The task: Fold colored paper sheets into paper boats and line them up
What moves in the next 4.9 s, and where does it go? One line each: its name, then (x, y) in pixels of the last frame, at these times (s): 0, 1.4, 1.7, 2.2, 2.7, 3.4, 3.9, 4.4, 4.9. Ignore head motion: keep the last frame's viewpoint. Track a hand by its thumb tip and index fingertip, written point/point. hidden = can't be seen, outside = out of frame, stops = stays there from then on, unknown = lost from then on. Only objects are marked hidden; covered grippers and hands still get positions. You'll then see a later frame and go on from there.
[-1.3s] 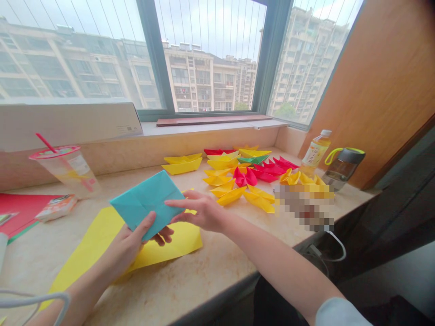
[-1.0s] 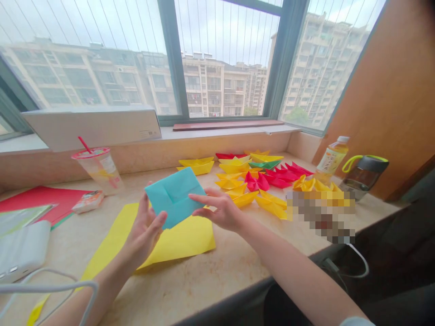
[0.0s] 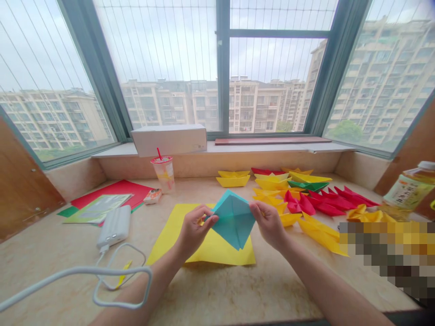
blue paper folded into a boat: (234, 219) (229, 237) (226, 229) (220, 216) (226, 221) (225, 226) (230, 205) (229, 202) (233, 202)
left hand: (218, 216)/(213, 223) (226, 223)/(219, 237) (219, 218)/(211, 234) (211, 206)/(206, 199) (222, 222)/(222, 200) (232, 233)/(238, 235) (225, 216)/(207, 192) (216, 208)/(202, 189) (216, 208)/(215, 200)
right hand: (251, 205)/(249, 214) (234, 224)/(228, 222) (231, 225)/(234, 197) (227, 228)/(228, 234) (229, 227)/(231, 234) (230, 223)/(235, 227) (243, 205)/(245, 212) (237, 211)/(236, 215) (240, 211)/(240, 216)

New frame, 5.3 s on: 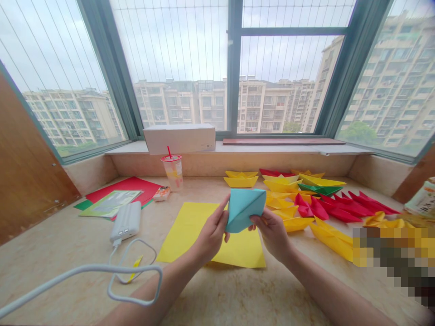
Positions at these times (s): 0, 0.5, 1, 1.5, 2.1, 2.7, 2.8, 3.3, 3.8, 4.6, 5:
blue paper folded into a boat: (245, 208) (246, 211) (243, 211) (235, 231) (238, 220) (238, 221) (239, 229) (240, 223) (242, 217) (241, 228) (235, 223)
left hand: (230, 212)/(228, 196) (243, 229)/(246, 235) (241, 230)/(242, 245) (239, 223)/(240, 234) (238, 221)/(233, 217) (237, 223)/(237, 220) (238, 226)/(238, 223) (236, 224)/(232, 222) (240, 224)/(231, 204) (242, 218)/(237, 221) (236, 211)/(230, 211)
right hand: (251, 215)/(251, 222) (249, 216)/(249, 224) (250, 215)/(248, 221) (242, 227)/(244, 243) (242, 224)/(234, 221) (246, 225)/(232, 217) (243, 231)/(230, 220) (245, 220)/(245, 225) (244, 220)/(248, 211) (241, 221)/(246, 226) (239, 222)/(236, 210)

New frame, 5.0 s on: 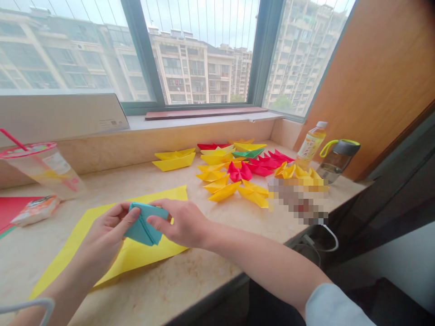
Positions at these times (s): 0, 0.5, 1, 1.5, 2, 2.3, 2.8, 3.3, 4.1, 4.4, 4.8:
blue paper folded into a boat: (146, 225) (133, 244) (151, 216) (159, 224) (159, 226) (157, 229) (157, 215) (161, 216) (162, 249) (164, 227) (157, 223)
right hand: (148, 223)/(147, 208) (141, 235)/(136, 233) (146, 224)/(159, 215) (152, 218)/(162, 213) (157, 211)/(165, 212) (165, 203)/(169, 208) (189, 184)/(183, 190) (198, 175)/(196, 181) (176, 198)/(177, 198) (172, 200)/(174, 193) (163, 210)/(172, 217)

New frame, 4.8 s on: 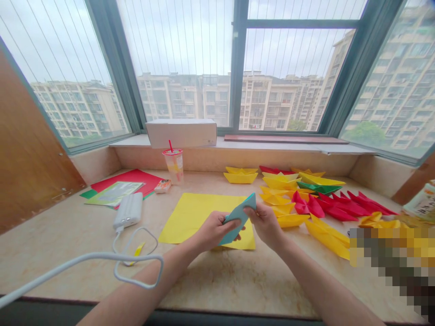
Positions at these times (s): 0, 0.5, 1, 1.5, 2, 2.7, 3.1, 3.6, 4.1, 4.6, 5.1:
blue paper folded into a boat: (238, 218) (236, 217) (238, 209) (241, 204) (237, 199) (239, 206) (237, 205) (235, 206) (240, 193) (217, 184) (206, 184)
left hand: (243, 221)/(243, 230) (238, 222)/(240, 234) (239, 221)/(236, 238) (242, 223)/(235, 241) (231, 212)/(230, 232) (232, 214)/(226, 227) (231, 214)/(228, 202) (222, 206)/(225, 208) (222, 205)/(224, 198) (203, 195)/(206, 194) (192, 191)/(196, 190)
right hand: (245, 209)/(247, 218) (246, 209)/(246, 224) (238, 217)/(239, 226) (246, 208)/(247, 224) (247, 202)/(242, 210) (254, 202)/(248, 198) (249, 201)/(247, 205) (246, 207)/(244, 208) (257, 192)/(252, 198) (255, 194)/(253, 186) (251, 202)/(248, 188)

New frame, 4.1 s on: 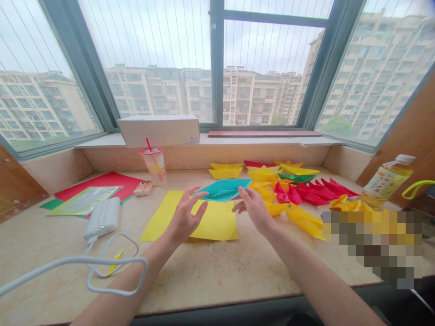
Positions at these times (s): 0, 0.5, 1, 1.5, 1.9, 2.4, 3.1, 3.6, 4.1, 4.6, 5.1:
blue paper folded into a boat: (223, 189) (201, 182) (191, 183) (194, 175) (197, 173) (198, 167) (201, 166) (192, 170) stops
creased yellow paper sheet: (200, 219) (200, 219) (200, 219) (200, 219) (200, 219) (200, 219) (200, 219) (200, 219) (200, 219) (198, 219) (200, 209)
left hand: (205, 203)/(208, 195) (186, 195)/(189, 193) (176, 191)/(180, 190) (187, 179)/(185, 173) (190, 176)/(190, 176) (191, 169)/(193, 171) (193, 169)/(196, 169) (197, 199)/(192, 197) (183, 200)/(181, 199) (115, 217)/(112, 209) (143, 202)/(141, 192)
right hand: (239, 187)/(235, 194) (238, 189)/(236, 182) (234, 197)/(231, 184) (231, 197)/(225, 190) (230, 198)/(225, 192) (229, 200)/(223, 198) (227, 204)/(223, 208) (230, 214)/(228, 212) (229, 219)/(227, 213) (233, 213)/(225, 208) (237, 199)/(232, 195)

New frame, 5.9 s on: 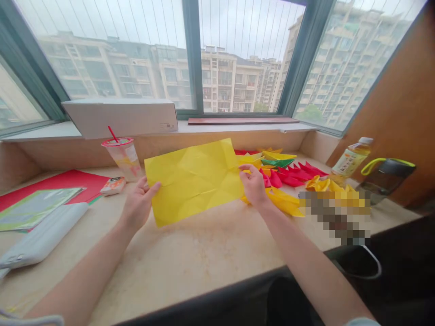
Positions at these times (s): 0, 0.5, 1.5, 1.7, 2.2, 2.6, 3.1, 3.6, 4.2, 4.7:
creased yellow paper sheet: (195, 180) (196, 189) (203, 186) (201, 188) (204, 188) (203, 188) (204, 190) (205, 188) (205, 177) (199, 174)
left hand: (161, 183)/(161, 173) (167, 185)/(166, 178) (167, 188)/(167, 177) (166, 188)/(167, 176) (167, 189)/(169, 177) (167, 189)/(171, 178) (174, 193)/(177, 182) (170, 190)/(169, 179) (173, 194)/(174, 184) (164, 187)/(167, 181)
right hand: (240, 172)/(238, 168) (235, 175)/(232, 171) (232, 178)/(230, 172) (231, 178)/(229, 172) (231, 178)/(231, 174) (231, 178)/(230, 173) (226, 182)/(225, 177) (232, 180)/(232, 176) (235, 179)/(237, 169) (225, 181)/(230, 166)

